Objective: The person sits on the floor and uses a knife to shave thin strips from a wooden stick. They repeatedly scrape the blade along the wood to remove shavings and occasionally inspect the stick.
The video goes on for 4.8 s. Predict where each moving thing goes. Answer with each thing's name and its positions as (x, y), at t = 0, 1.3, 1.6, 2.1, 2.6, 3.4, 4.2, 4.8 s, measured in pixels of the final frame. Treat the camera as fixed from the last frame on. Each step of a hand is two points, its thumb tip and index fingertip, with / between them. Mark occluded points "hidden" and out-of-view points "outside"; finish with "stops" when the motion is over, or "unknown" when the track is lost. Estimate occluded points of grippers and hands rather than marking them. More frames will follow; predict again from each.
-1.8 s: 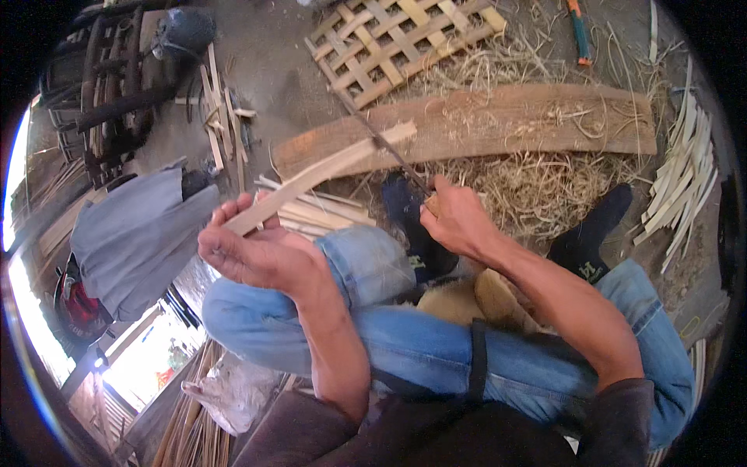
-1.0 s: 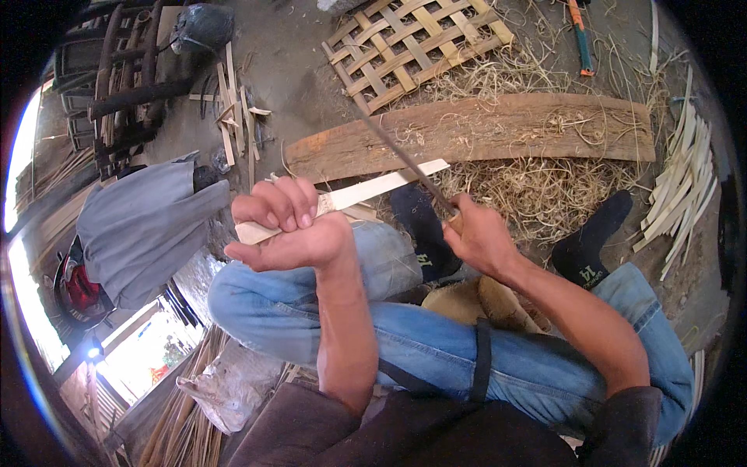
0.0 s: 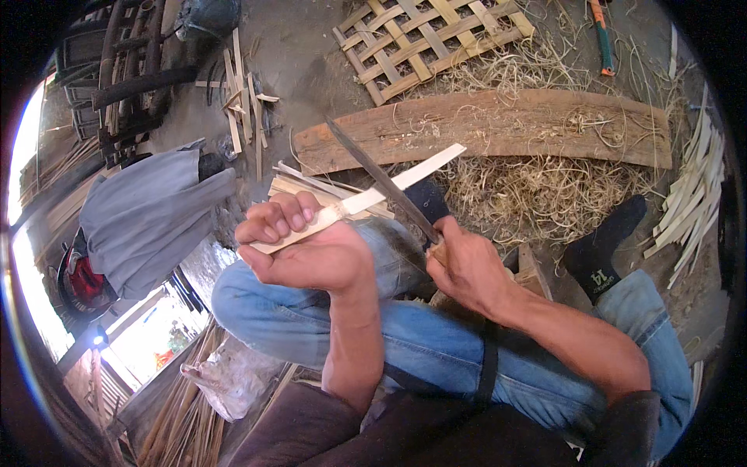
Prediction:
long knife with wooden handle: (404, 204) (460, 170) (474, 165) (520, 97) (528, 78) (562, 118) (557, 127) (448, 137)
flat pale bamboo stick: (360, 202) (368, 195) (361, 193) (394, 157) (441, 157) (435, 247) (340, 179) (353, 155)
left hand: (233, 249)/(268, 244) (224, 243)/(267, 232) (220, 246)/(259, 232) (251, 259)/(279, 245) (460, 192)/(453, 169) (466, 200)/(449, 163) (249, 163)/(227, 154) (246, 212)/(305, 180)
right hand: (434, 259)/(442, 231) (480, 220)/(493, 210) (494, 213)/(507, 201) (475, 99)/(484, 96) (464, 148)/(480, 115) (477, 175)/(501, 136) (535, 138)/(550, 118) (473, 193)/(486, 172)

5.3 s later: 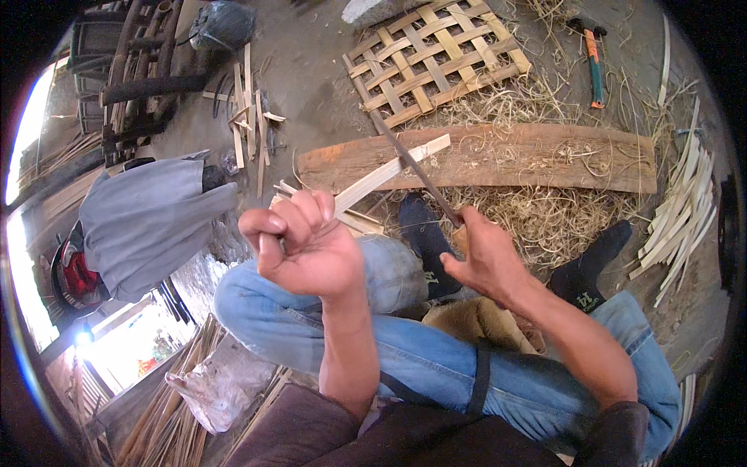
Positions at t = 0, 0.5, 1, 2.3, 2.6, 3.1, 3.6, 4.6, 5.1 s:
long knife with wooden handle: (428, 184) (366, 239) (403, 208) (480, 153) (446, 178) (452, 190) (448, 184) (420, 186) (334, 244)
flat pale bamboo stick: (360, 189) (371, 183) (374, 180) (371, 188) (364, 193) (366, 201) (365, 198) (351, 192) (347, 187)
left hand: (259, 236)/(272, 228) (268, 236)/(276, 240) (265, 233)/(268, 239) (268, 236)/(278, 240) (274, 233)/(278, 232) (286, 228)/(291, 222) (282, 224)/(283, 222) (250, 223)/(278, 186) (269, 211)/(266, 207)
right hand: (446, 257)/(461, 216) (416, 279)/(423, 252) (441, 250)/(445, 226) (494, 189)/(500, 181) (467, 219)/(477, 207) (472, 232)/(484, 217) (467, 237)/(476, 219) (437, 241)/(452, 229) (372, 300)/(385, 270)

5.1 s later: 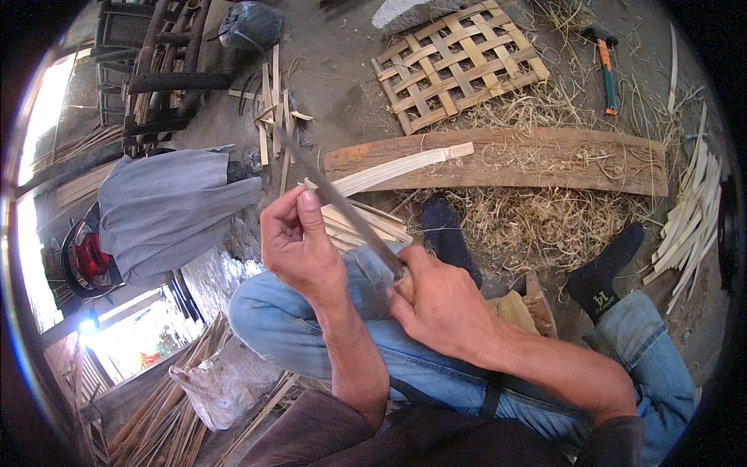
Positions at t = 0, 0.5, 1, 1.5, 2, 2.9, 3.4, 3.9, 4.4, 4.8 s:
long knife with wooden handle: (364, 231) (455, 182) (383, 235) (375, 248) (409, 222) (417, 216) (426, 218) (492, 183) (504, 161) (523, 153)
flat pale bamboo stick: (383, 173) (388, 176) (389, 188) (383, 197) (390, 193) (387, 185) (387, 188) (390, 178) (404, 203) (413, 202)
left hand: (306, 191)/(301, 188) (309, 198)/(309, 193) (313, 207)/(317, 204) (304, 214)/(302, 217) (296, 204)/(295, 216) (272, 204)/(272, 217) (279, 206)/(280, 218) (284, 215)/(277, 215) (311, 203)/(299, 184) (333, 188)/(323, 160)
right hand: (399, 288)/(413, 260) (465, 239)/(480, 230) (402, 300)/(419, 270) (398, 316)/(412, 287) (421, 269)/(434, 251) (453, 259)/(457, 234) (462, 252)/(471, 236) (487, 217)/(500, 201) (493, 225)/(504, 199) (498, 228)/(515, 198)

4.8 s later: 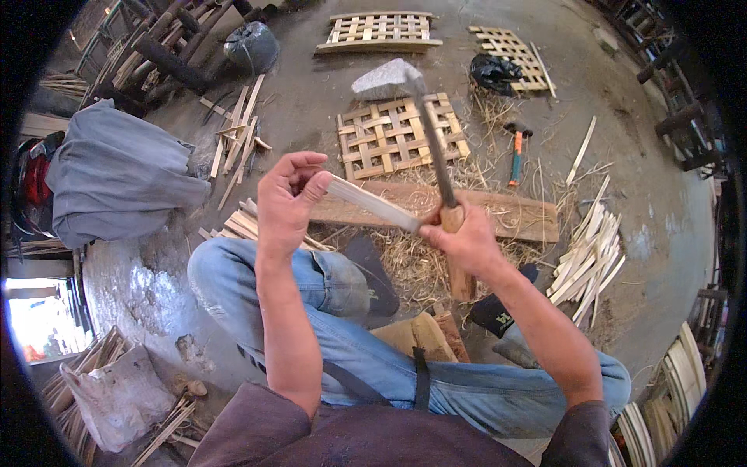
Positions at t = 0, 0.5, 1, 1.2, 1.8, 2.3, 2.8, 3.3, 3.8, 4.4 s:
long knife with wooden handle: (445, 187) (511, 169) (472, 162) (494, 155) (578, 153) (560, 164) (513, 195) (515, 233) (431, 228) (333, 231)
flat pale bamboo stick: (371, 203) (418, 167) (416, 148) (463, 162) (487, 176) (493, 177) (474, 232) (375, 176) (366, 177) (375, 188)
left hand: (331, 173)/(323, 158) (436, 237)/(464, 170) (407, 220)/(410, 199) (431, 232)/(434, 206) (445, 246)/(463, 265) (451, 249)/(460, 269) (480, 198)/(478, 192) (368, 161)/(367, 149) (348, 157)/(346, 140) (320, 176)/(323, 195)
right hand: (423, 234)/(435, 218) (483, 174)/(478, 189) (437, 176)/(446, 190) (452, 174)/(461, 173) (546, 188)/(558, 169) (526, 186)/(538, 175) (473, 239)/(482, 212) (487, 259)/(496, 253) (429, 259)/(438, 248) (366, 264)/(372, 244)

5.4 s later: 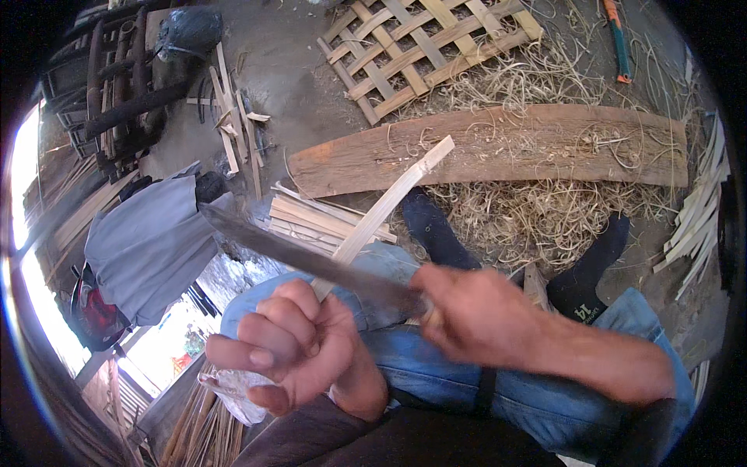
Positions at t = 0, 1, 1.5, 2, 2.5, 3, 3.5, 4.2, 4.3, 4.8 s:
long knife with wooden handle: (368, 285) (397, 240) (465, 198) (458, 218) (438, 226) (450, 201) (375, 252) (339, 283) (343, 287) (375, 262)
flat pale bamboo stick: (360, 236) (379, 222) (386, 225) (388, 223) (386, 224) (365, 222) (329, 237) (331, 238) (334, 237) (344, 232)
left hand: (256, 403)/(262, 363) (248, 415)/(255, 376) (255, 424)/(262, 382) (254, 424)/(263, 381) (257, 427)/(266, 384) (228, 350)/(219, 335) (235, 300)/(205, 269) (239, 288)/(214, 262) (240, 289)/(215, 265) (238, 290)/(211, 268)
right hand: (425, 313)/(428, 275) (460, 262)/(465, 244) (490, 245)/(493, 224) (494, 252)/(502, 234) (484, 261)/(494, 244) (480, 257)/(490, 232) (401, 326)/(411, 291) (384, 359)/(394, 322) (388, 353)/(398, 317) (419, 309)/(429, 279)

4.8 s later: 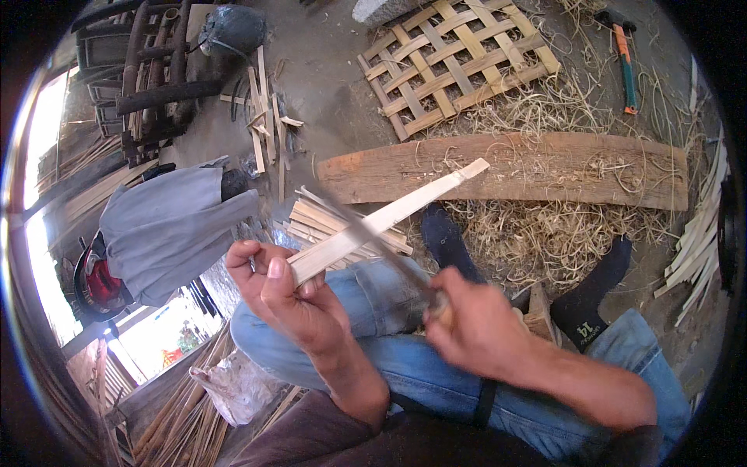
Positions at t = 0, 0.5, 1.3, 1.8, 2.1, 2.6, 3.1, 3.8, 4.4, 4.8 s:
long knife with wooden handle: (397, 262) (366, 277) (455, 218) (436, 241) (428, 267) (405, 256) (411, 261) (591, 263) (620, 264) (652, 234)
flat pale bamboo stick: (379, 222) (388, 222) (401, 210) (326, 281) (256, 338) (224, 401) (223, 408) (417, 379) (551, 311) (537, 319)
left hand: (275, 262)/(248, 241) (250, 270)/(258, 258) (247, 294)/(284, 253) (208, 368)/(256, 327) (199, 386)/(231, 354) (217, 431)/(235, 391) (222, 443)/(236, 400) outside/(321, 448) (534, 350)/(557, 347) (528, 344)/(530, 361)
right hand: (434, 308)/(445, 282) (415, 322)/(432, 299) (479, 266)/(490, 249) (443, 295)/(460, 271) (441, 314)/(456, 292) (454, 319)/(466, 299) (457, 315)/(473, 294) (547, 258)/(546, 242) (568, 326)/(603, 282) (675, 293)/(682, 283)

